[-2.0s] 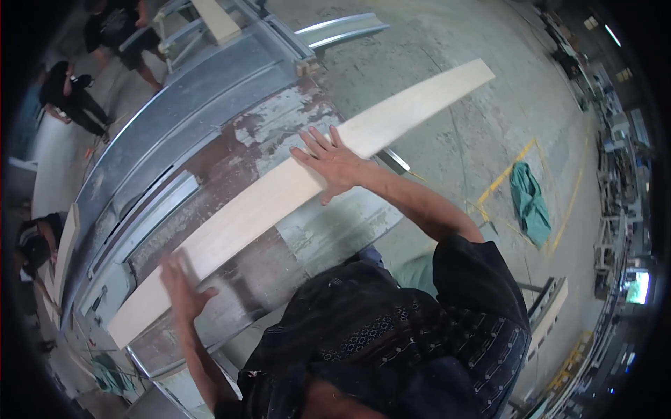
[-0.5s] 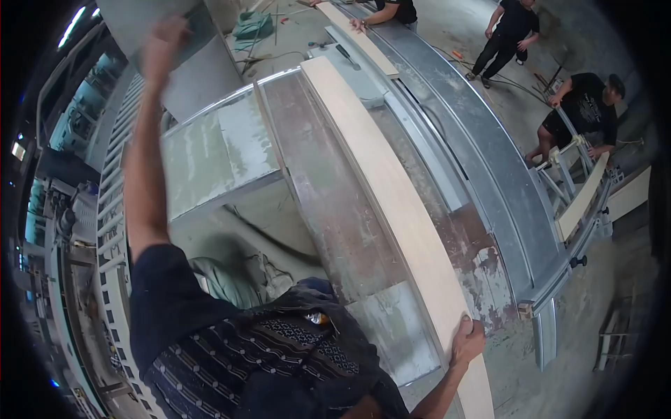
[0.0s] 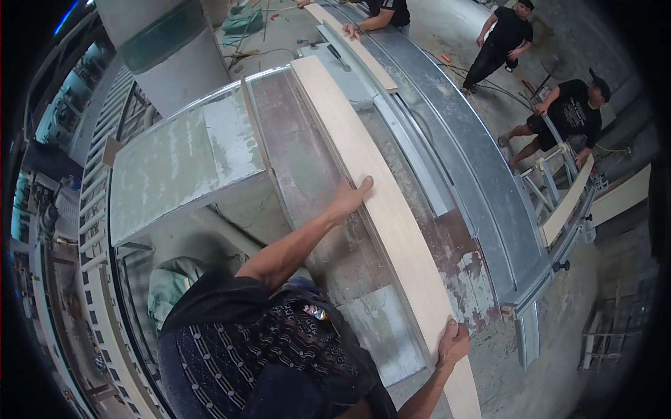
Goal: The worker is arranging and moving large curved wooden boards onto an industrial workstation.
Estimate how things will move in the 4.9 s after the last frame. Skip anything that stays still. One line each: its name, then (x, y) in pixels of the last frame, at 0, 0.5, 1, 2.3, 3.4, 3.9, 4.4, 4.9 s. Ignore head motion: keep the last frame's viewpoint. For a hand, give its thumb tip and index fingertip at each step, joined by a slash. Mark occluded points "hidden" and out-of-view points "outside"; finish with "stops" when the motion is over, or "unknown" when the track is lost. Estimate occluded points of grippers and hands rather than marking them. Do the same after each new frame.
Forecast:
stack of long curved wooden boards: (393, 225) (398, 240) (390, 237) (389, 236) (383, 239) (384, 241) (385, 247) (388, 253)
long curved pale wooden board: (351, 44) (351, 44) (351, 44) (351, 44) (388, 78) (399, 90) (405, 96) (411, 107)
left hand: (367, 181)/(356, 180) (369, 179)/(353, 174) (356, 138)/(322, 123) (354, 139)/(321, 123) (430, 163)/(409, 143) (441, 177)/(416, 164) (445, 187)/(422, 172) (451, 199)/(429, 185)

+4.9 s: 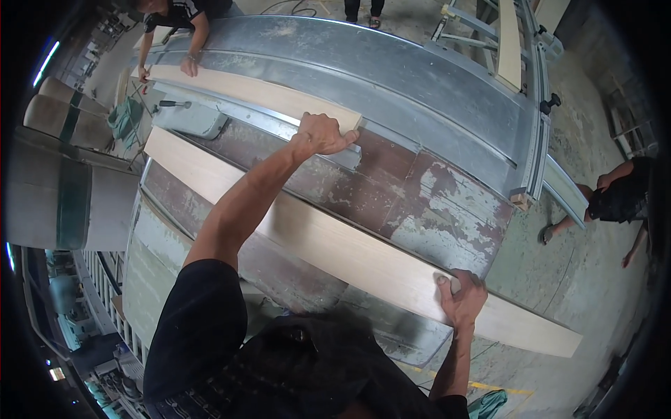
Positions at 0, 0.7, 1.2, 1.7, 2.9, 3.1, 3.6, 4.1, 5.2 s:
stack of long curved wooden boards: (330, 244) (329, 243) (350, 251) (355, 256) (408, 278) (416, 283) (408, 281) (416, 286) (378, 266)
long curved pale wooden board: (246, 89) (266, 98) (289, 103) (294, 104) (339, 122) (365, 129) (364, 132) (392, 149) (375, 139)
left hand: (357, 135)/(328, 138) (409, 169)/(380, 165) (420, 191)/(395, 180) (419, 192)/(393, 181) (440, 212)/(421, 195) (449, 219)/(434, 204) (459, 232)/(468, 213) (453, 227)/(465, 207) (434, 217)/(445, 196)
right hand: (442, 279)/(454, 275) (443, 277)/(455, 273) (440, 276)/(453, 274) (437, 276)/(451, 274) (441, 291)/(462, 279) (439, 296)/(461, 283) (448, 302)/(467, 290) (452, 302)/(470, 291) (461, 302)/(475, 291)

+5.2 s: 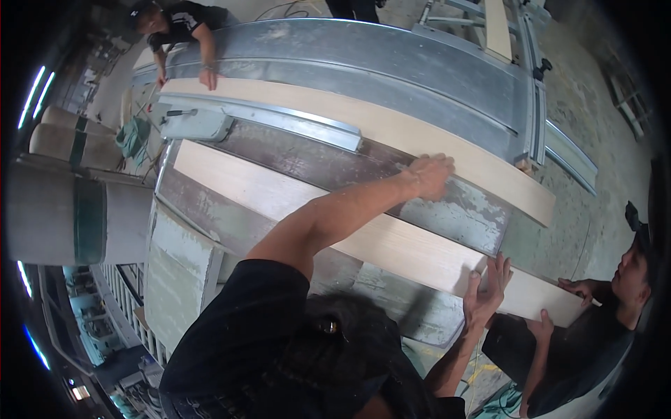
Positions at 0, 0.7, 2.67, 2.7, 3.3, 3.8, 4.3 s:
stack of long curved wooden boards: (390, 243) (386, 246) (442, 267) (445, 269) (470, 275) (468, 264) (462, 268)
long curved pale wooden board: (372, 119) (386, 123) (435, 151) (435, 150) (477, 166) (480, 165) (456, 154)
left hand: (441, 191)/(449, 169) (446, 192)/(451, 175) (450, 188)/(475, 177) (451, 187)/(475, 177) (460, 187)/(488, 177) (444, 181)/(470, 164) (436, 186)/(457, 165)
right hand: (476, 272)/(490, 261) (463, 273)/(491, 252) (475, 280)/(494, 274) (481, 282)/(499, 278) (473, 291)/(481, 294) (444, 277)/(452, 282) (440, 282)/(461, 280)

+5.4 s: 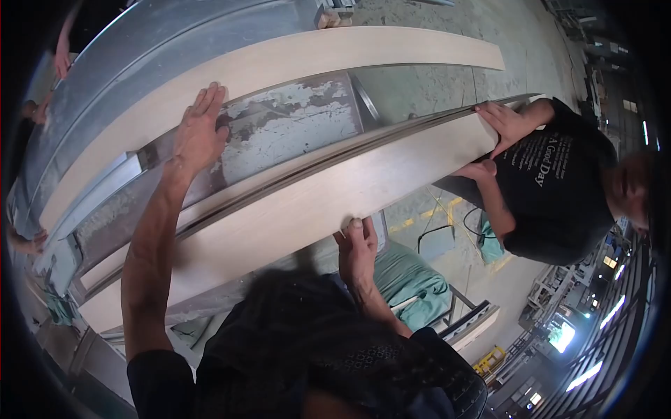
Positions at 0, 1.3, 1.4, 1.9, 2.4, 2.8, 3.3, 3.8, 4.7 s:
stack of long curved wooden boards: (315, 199) (318, 205) (315, 212) (283, 250) (264, 240) (262, 239) (250, 241) (258, 231) (209, 217)
long curved pale wooden board: (225, 75) (248, 62) (244, 65) (183, 99) (209, 85) (199, 89) (204, 89) (198, 86) (69, 138)
left hand: (220, 129)/(220, 88) (250, 119)/(266, 78) (247, 121)/(264, 79) (250, 114)/(253, 87) (272, 100)/(273, 74) (267, 103)/(264, 78) (270, 106)/(267, 82) (264, 106)/(262, 97) (149, 271)/(157, 277)
right hand: (355, 220)/(354, 204) (355, 240)/(345, 239) (357, 243)/(346, 238) (458, 177)/(441, 180) (351, 227)/(363, 214) (363, 223)/(363, 213) (340, 234)/(348, 202) (355, 218)/(354, 192) (354, 176)/(362, 166)

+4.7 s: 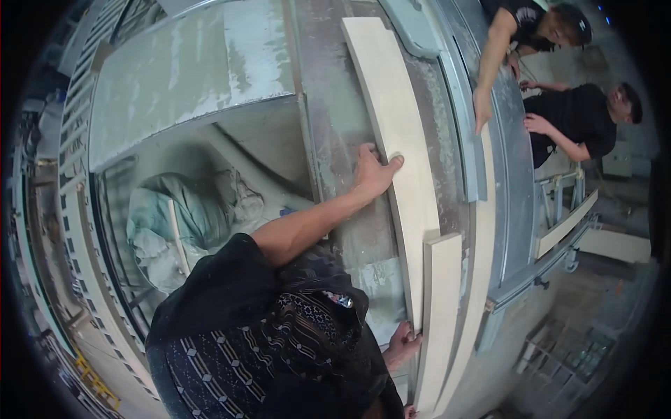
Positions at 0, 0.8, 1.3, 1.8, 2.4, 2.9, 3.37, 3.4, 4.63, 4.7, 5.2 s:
stack of long curved wooden boards: (417, 236) (415, 229) (413, 237) (388, 227) (378, 215) (369, 198) (361, 199) (363, 199) (376, 178) (374, 175) (380, 171)
left hand: (397, 159)/(372, 148) (397, 151)/(379, 152) (391, 146)/(376, 153) (366, 153)/(363, 148) (358, 137)/(356, 133) (353, 121)/(351, 120) (360, 106)/(348, 84) (365, 105)/(357, 79) (346, 12)/(331, 20) (348, 13)/(333, 22) (349, 6)/(339, 24)
right hand: (410, 325)/(410, 327) (421, 340)/(413, 329) (412, 337)/(413, 332) (414, 339)/(415, 329) (411, 343)/(407, 331) (404, 348)/(400, 341) (388, 345)/(395, 349) (388, 345)/(397, 347) (400, 338)/(405, 343) (403, 331)/(410, 336) (393, 338)/(408, 344)

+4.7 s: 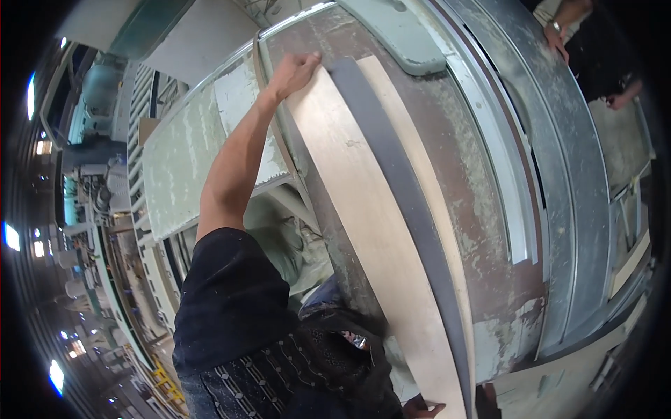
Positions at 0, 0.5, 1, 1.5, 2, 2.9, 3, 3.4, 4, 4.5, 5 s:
stack of long curved wooden boards: (390, 246) (396, 241) (414, 250) (425, 266) (433, 276) (448, 296) (450, 289) (447, 306) (448, 312) (448, 307) (450, 322)
left hand: (318, 56)/(311, 69) (312, 47)/(320, 68) (315, 42)/(312, 64) (343, 46)/(336, 53) (353, 43)/(345, 51) (352, 41)/(349, 46) (356, 45)/(353, 49) (350, 44)/(352, 53) (376, 76)/(355, 49) (403, 156)/(388, 109) (427, 280)/(423, 233)
right hand: (443, 386)/(448, 393) (431, 392)/(445, 400) (441, 396)/(444, 387) (441, 394)/(426, 389) (474, 408)/(488, 396) (430, 396)/(426, 386) (426, 398)/(424, 388) (448, 411)/(455, 399) (455, 417)/(459, 400) (456, 416)/(459, 398) outside/(466, 417)

